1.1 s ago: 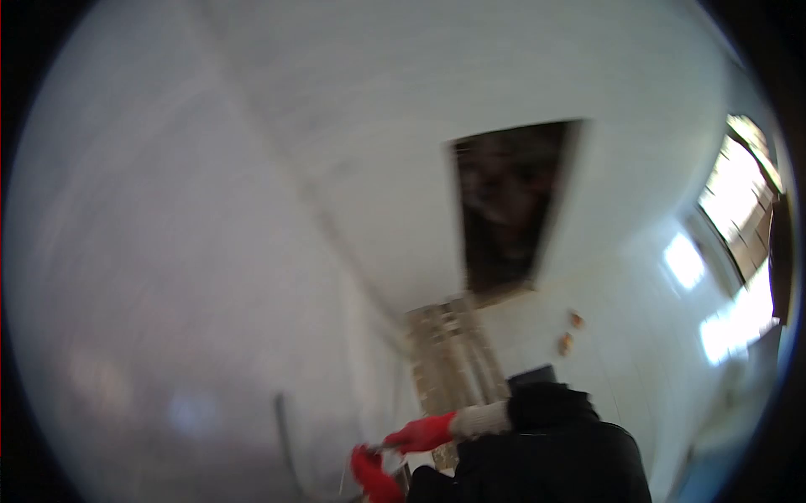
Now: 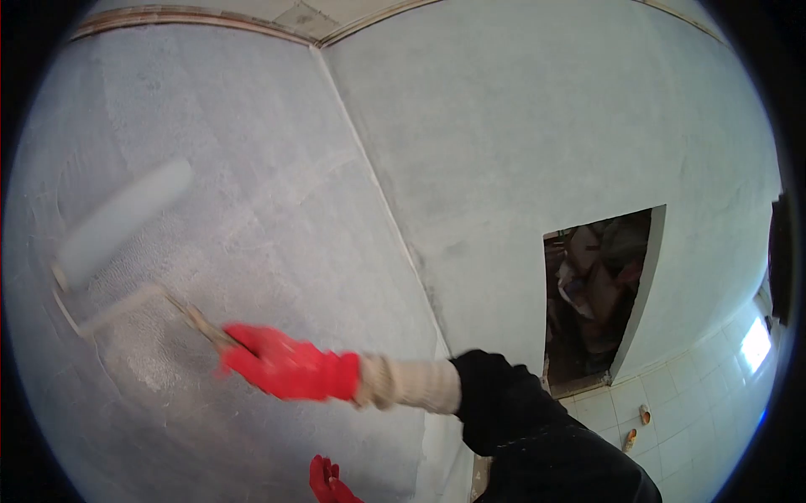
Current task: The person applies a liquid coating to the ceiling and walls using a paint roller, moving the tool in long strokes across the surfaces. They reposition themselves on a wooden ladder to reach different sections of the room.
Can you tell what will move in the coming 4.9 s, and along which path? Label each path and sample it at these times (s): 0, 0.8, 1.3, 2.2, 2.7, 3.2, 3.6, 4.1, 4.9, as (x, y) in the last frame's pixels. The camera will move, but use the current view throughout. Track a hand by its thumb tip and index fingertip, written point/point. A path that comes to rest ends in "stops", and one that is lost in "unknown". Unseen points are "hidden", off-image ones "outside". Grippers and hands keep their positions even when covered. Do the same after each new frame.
paint roller with pale sleeve: (123, 224) hidden (321, 228) (428, 406) (419, 427) (423, 451) (420, 486) outside outside
left hand: (328, 476)/(312, 458) (319, 467)/(307, 449) (363, 409)/(361, 391) (433, 433)/(448, 440) (462, 453)/(452, 459) (440, 454)/(453, 458) outside outside outside
right hand: (225, 351)/(228, 358) (70, 120)/(65, 101) (425, 360)/(417, 367) (489, 463)/(486, 459) (477, 459)/(479, 460) (470, 462)/(472, 468) (469, 499)/(474, 499) outside outside

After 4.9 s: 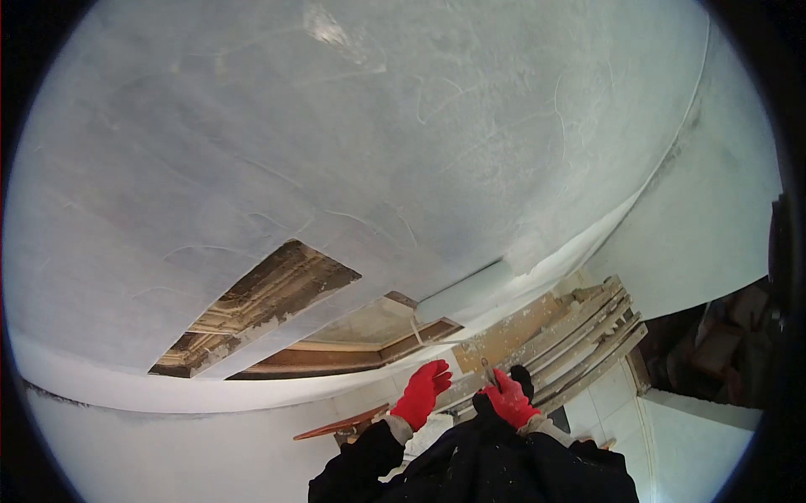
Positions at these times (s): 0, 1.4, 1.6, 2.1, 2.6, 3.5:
paint roller with pale sleeve: (463, 290) hidden hidden hidden (123, 133) (316, 277)
left hand: (430, 363)/(442, 358) (322, 368)/(352, 338) (287, 366)/(310, 340) (213, 389)/(221, 356) (252, 418)/(220, 355) (403, 385)/(415, 390)

